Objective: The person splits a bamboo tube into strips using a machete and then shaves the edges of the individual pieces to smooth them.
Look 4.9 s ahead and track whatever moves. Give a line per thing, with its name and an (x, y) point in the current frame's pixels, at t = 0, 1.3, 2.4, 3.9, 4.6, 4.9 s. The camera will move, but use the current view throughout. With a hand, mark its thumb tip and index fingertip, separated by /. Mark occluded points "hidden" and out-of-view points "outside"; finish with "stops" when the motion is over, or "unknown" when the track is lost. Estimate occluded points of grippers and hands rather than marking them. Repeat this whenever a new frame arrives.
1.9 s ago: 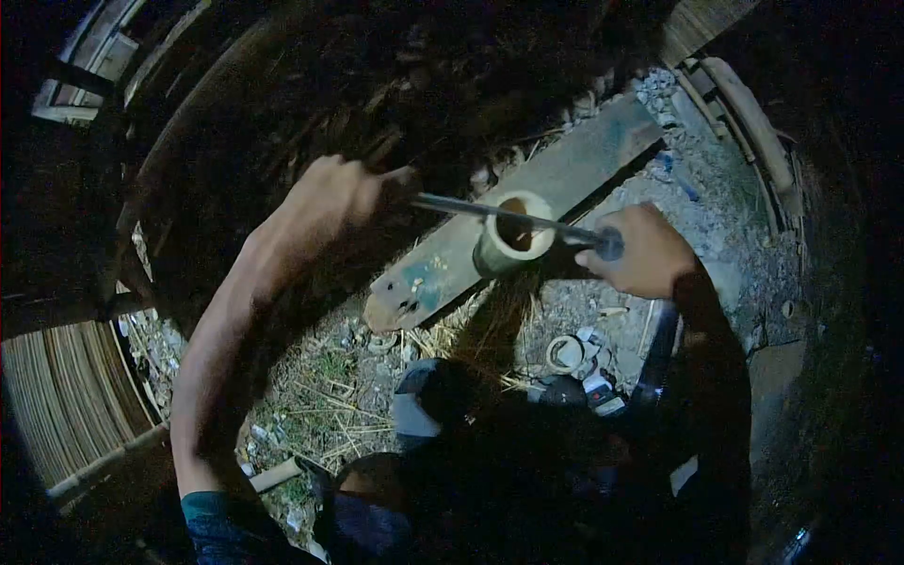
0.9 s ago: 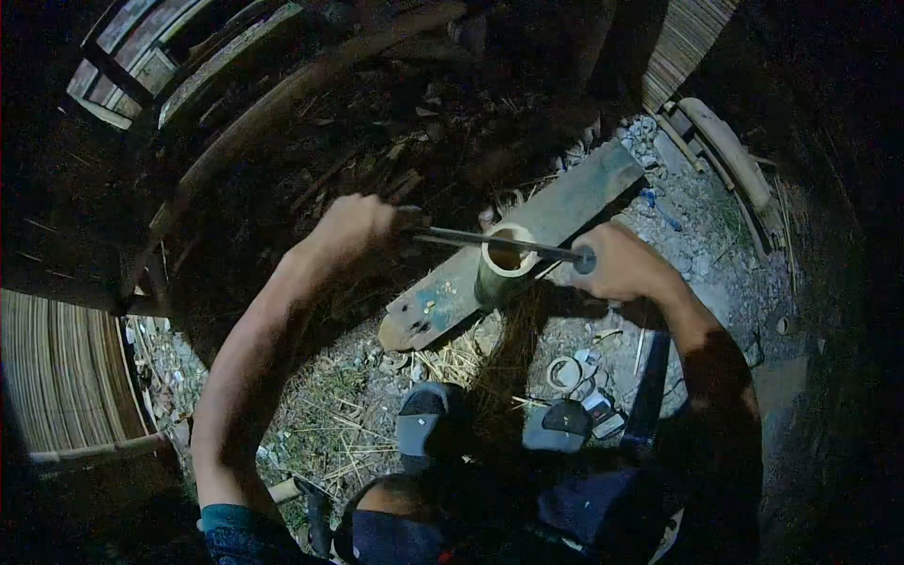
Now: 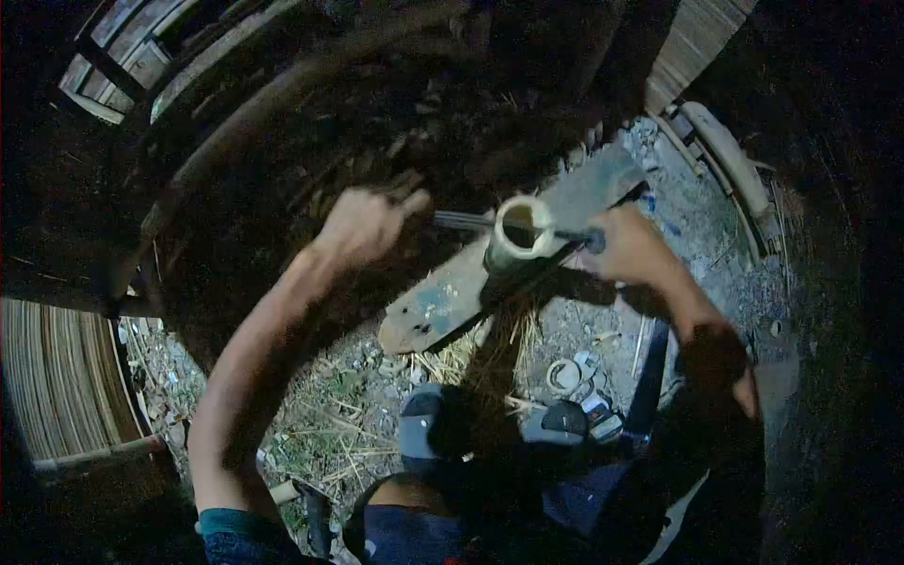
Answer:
machete: (483, 223) (506, 226) (571, 220) (605, 137) (554, 220) (538, 243)
green bamboo tube: (516, 240) (529, 267) (576, 252) (606, 166) (535, 249) (521, 261)
left hand: (398, 209)/(419, 194) (483, 180)/(468, 169) (534, 280)/(520, 230) (490, 308)/(445, 252) (495, 276)/(448, 243) (486, 271)/(462, 207)
right hand: (589, 252)/(588, 233) (548, 295)/(553, 281) (562, 328)/(571, 339) (570, 231)/(584, 227) (538, 324)/(549, 329) (546, 340)/(557, 343)

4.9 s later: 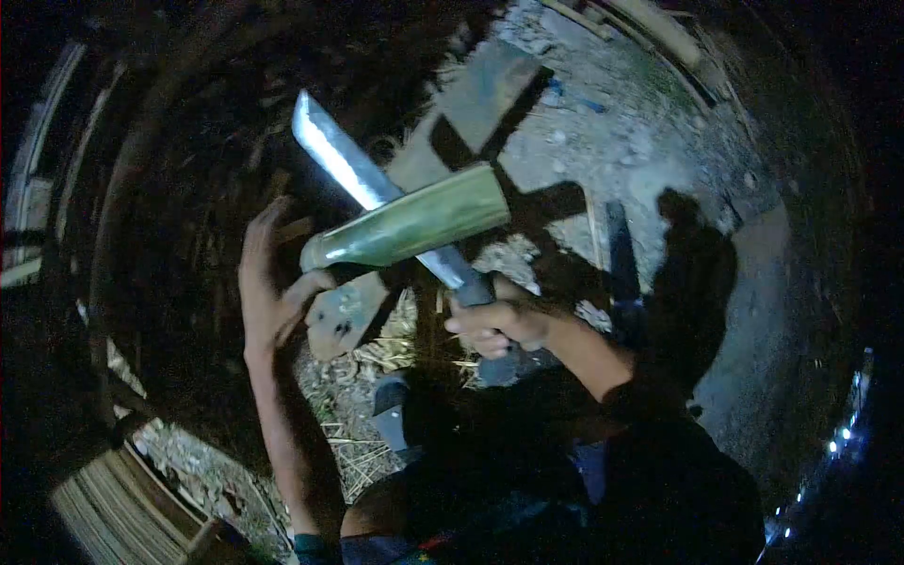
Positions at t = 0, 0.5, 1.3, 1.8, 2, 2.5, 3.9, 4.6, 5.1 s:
machete: (395, 212) (353, 244) (347, 193) (351, 149) (322, 156) (348, 121) (641, 94) (587, 83) (411, 145)
green bamboo tube: (412, 222) (402, 255) (375, 218) (384, 191) (366, 199) (384, 205) (233, 233) (397, 112) (397, 112)
left hand: (343, 279)/(288, 220) (366, 322)/(307, 301) (353, 290)/(326, 299) (273, 272)/(328, 265) (251, 286)/(311, 277) (291, 291)/(314, 303) (157, 291)/(175, 295) (260, 265)/(242, 264) (176, 333)/(176, 323)
right hand: (450, 325)/(468, 321) (438, 360)/(457, 352) (395, 318)/(416, 327) (391, 307)/(411, 324) (384, 318)/(393, 324) (388, 300)/(404, 310) (553, 229)/(563, 228) (538, 137)/(546, 135) (448, 283)/(465, 282)

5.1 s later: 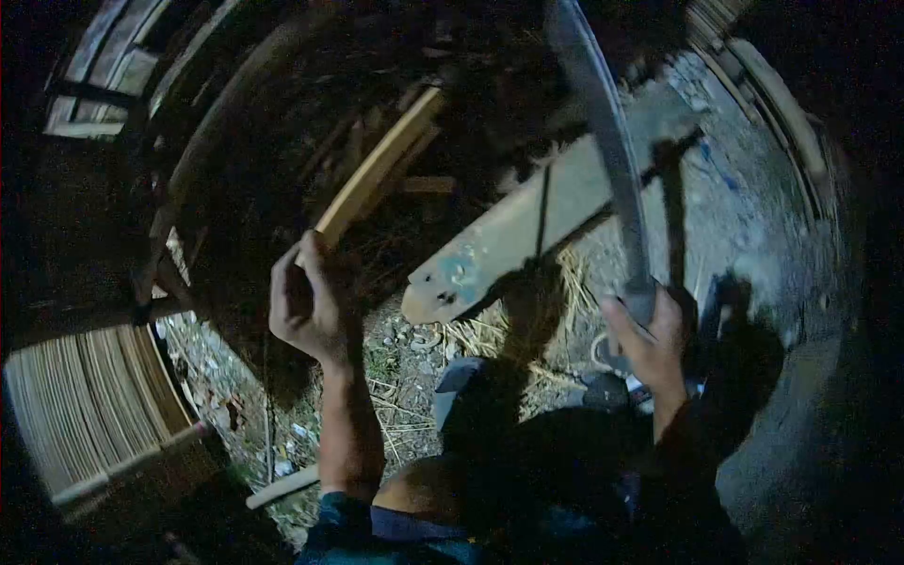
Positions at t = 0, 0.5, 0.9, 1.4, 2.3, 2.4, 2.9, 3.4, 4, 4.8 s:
machete: (617, 162) (515, 242) (495, 261) (491, 265) (508, 253) (485, 269) (481, 273) (542, 232) (507, 289) (534, 259)
flat bamboo strip: (376, 165) (529, 244) (525, 234) (515, 231) (521, 240) (520, 241) (516, 237) (515, 243) (524, 251) (516, 250)
left hand: (306, 242)/(308, 231) (494, 250)/(484, 252) (476, 252)/(469, 245) (458, 252)/(443, 256) (477, 263)/(453, 268) (472, 263)/(449, 268) (453, 261)/(435, 262) (467, 259)/(448, 267) (467, 296)/(467, 287) (460, 293)/(456, 285)
right hand: (607, 300)/(617, 304) (562, 338)/(573, 320) (570, 330)/(580, 333) (568, 324)/(585, 325) (563, 304)/(585, 311) (564, 309)/(585, 315) (557, 304)/(575, 305) (579, 277)/(596, 284) (581, 329)/(601, 336) (592, 315)/(612, 320)

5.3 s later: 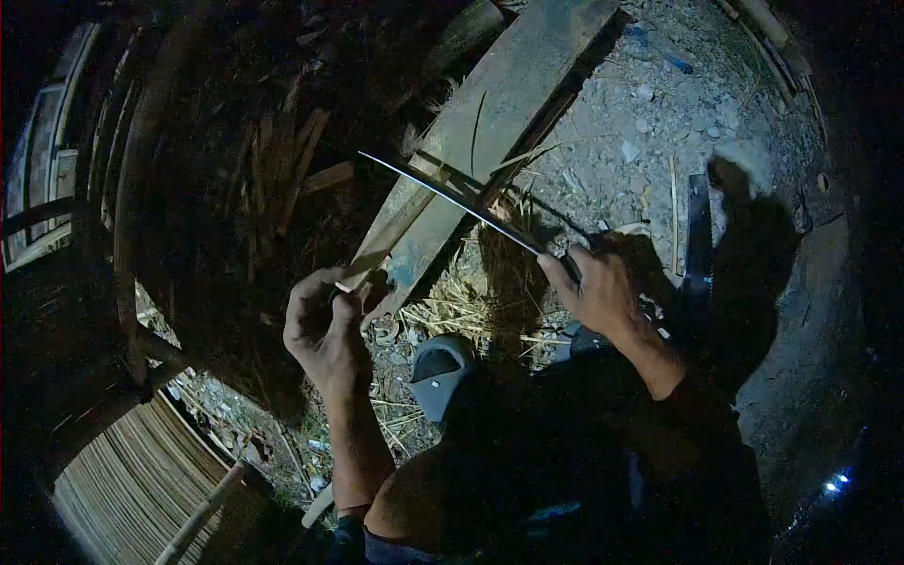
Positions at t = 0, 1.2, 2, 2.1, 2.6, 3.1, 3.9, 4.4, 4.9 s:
machete: (470, 208) (468, 199) (526, 175) (525, 174) (496, 183) (391, 291) (462, 238) (404, 296) (443, 265)
flat bamboo strip: (391, 232) (375, 232) (391, 227) (403, 215) (367, 231) (355, 261) (353, 259) (376, 266) (380, 274)
left hand: (342, 284)/(341, 275) (325, 297)/(329, 304) (388, 244)/(365, 210) (395, 225)/(380, 192) (303, 253)/(279, 236) (316, 305)/(312, 298) (301, 303)/(273, 286) (327, 315)/(304, 293) (340, 318)/(322, 301)
right hand: (545, 261)/(574, 271) (540, 251)/(566, 248) (577, 251)/(589, 261) (581, 250)/(592, 263) (568, 261)/(577, 276) (495, 323)/(513, 315) (529, 289)/(555, 292) (503, 327)/(529, 320) (522, 309)/(547, 304)

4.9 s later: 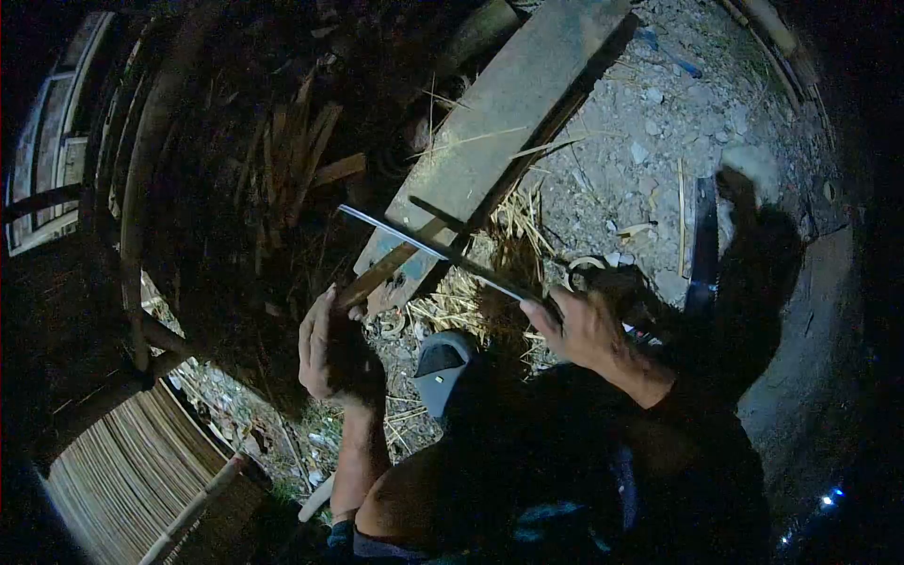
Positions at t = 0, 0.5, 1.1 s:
machete: (452, 258) (474, 254) (482, 246)
left hand: (348, 305)/(331, 288) (346, 326)/(318, 296) (331, 319)/(301, 300)
right hand: (529, 304)/(554, 301) (541, 301)/(562, 293) (551, 300)/(578, 299)

